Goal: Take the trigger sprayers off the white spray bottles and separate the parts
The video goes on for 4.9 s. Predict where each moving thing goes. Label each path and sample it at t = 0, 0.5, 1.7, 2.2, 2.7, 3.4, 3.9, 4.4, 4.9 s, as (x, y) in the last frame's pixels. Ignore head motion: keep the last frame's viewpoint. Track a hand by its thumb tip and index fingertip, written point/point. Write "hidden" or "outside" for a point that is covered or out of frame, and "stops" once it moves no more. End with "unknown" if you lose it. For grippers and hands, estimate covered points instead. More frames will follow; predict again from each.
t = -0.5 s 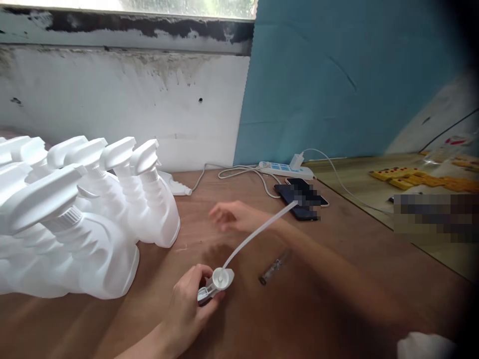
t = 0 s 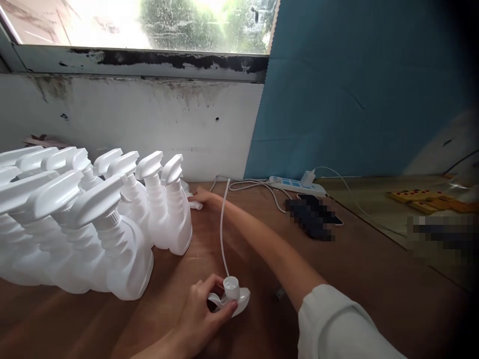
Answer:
white trigger sprayer: (232, 297) (232, 301) (213, 281) (201, 275) stops
white plastic bottle: (188, 194) (237, 160) (279, 236) (284, 259) (280, 249) (286, 249) (284, 250) (296, 272) (284, 249)
left hand: (233, 300)/(229, 296) (235, 300)/(230, 299) (213, 273)/(208, 265) (219, 274)/(202, 263) (213, 267)/(204, 262) (219, 269)/(206, 262) (216, 264)/(206, 263) (211, 258)/(207, 271) (217, 266)/(207, 265)
right hand: (189, 186)/(190, 190) (235, 163)/(235, 172) (244, 261)/(241, 255) (235, 287)/(229, 276) (286, 260)/(304, 231) (311, 258)/(312, 243) (304, 256)/(321, 254) (327, 265)/(328, 277) (308, 257)/(322, 246)

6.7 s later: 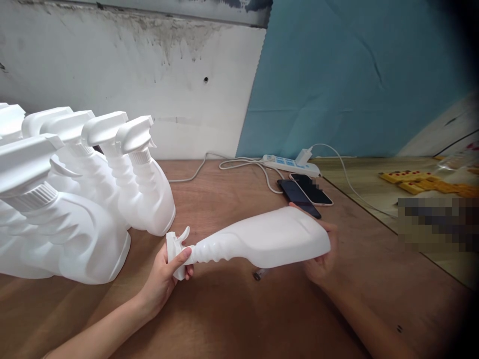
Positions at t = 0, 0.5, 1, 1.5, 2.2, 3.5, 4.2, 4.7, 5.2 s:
white plastic bottle: (269, 239) (261, 224) (264, 232) (260, 230) (266, 235) (256, 225) (257, 228) (261, 235) (257, 241)
right hand: (299, 247)/(304, 223) (306, 238)/(306, 217) (297, 243)/(307, 228) (310, 233)/(294, 211) (298, 239)/(295, 225) (288, 237)/(295, 230) (295, 238)/(302, 230) (297, 236)/(297, 213) (290, 226)/(286, 226)

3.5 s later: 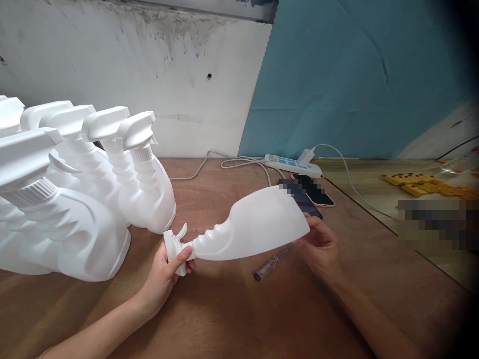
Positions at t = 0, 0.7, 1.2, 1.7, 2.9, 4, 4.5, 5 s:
white trigger sprayer: (175, 250) (177, 250) (179, 253) (177, 253) (303, 138) (90, 199) (63, 190) (63, 190)
white plastic bottle: (258, 225) (259, 228) (263, 235) (258, 241) (246, 210) (117, 275) (114, 267) (114, 267)
white plastic bottle: (155, 196) (155, 196) (155, 196) (155, 196) (155, 196) (155, 196) (155, 196) (178, 201)
white trigger sprayer: (137, 130) (137, 130) (137, 130) (137, 130) (137, 130) (137, 130) (137, 130) (208, 141)
left hand: (193, 245)/(184, 245) (194, 247)/(186, 245) (197, 252)/(187, 243) (196, 252)/(183, 246) (235, 336)/(237, 319) (225, 322)/(236, 287) (227, 315)/(236, 300) (230, 331)/(226, 283)
right hand: (291, 238)/(298, 230) (297, 239)/(305, 231) (299, 237)/(300, 214) (293, 227)/(288, 226) (257, 166)/(264, 155) (98, 283)/(128, 212) (141, 208)/(161, 174) (189, 153)/(189, 153)

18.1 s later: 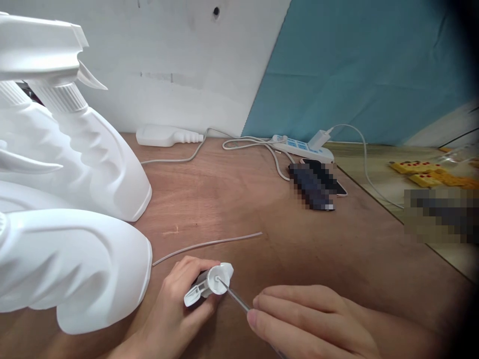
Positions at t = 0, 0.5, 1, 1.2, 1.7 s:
clear-handled screwdriver: hidden hidden (238, 299) (256, 267) (266, 245)

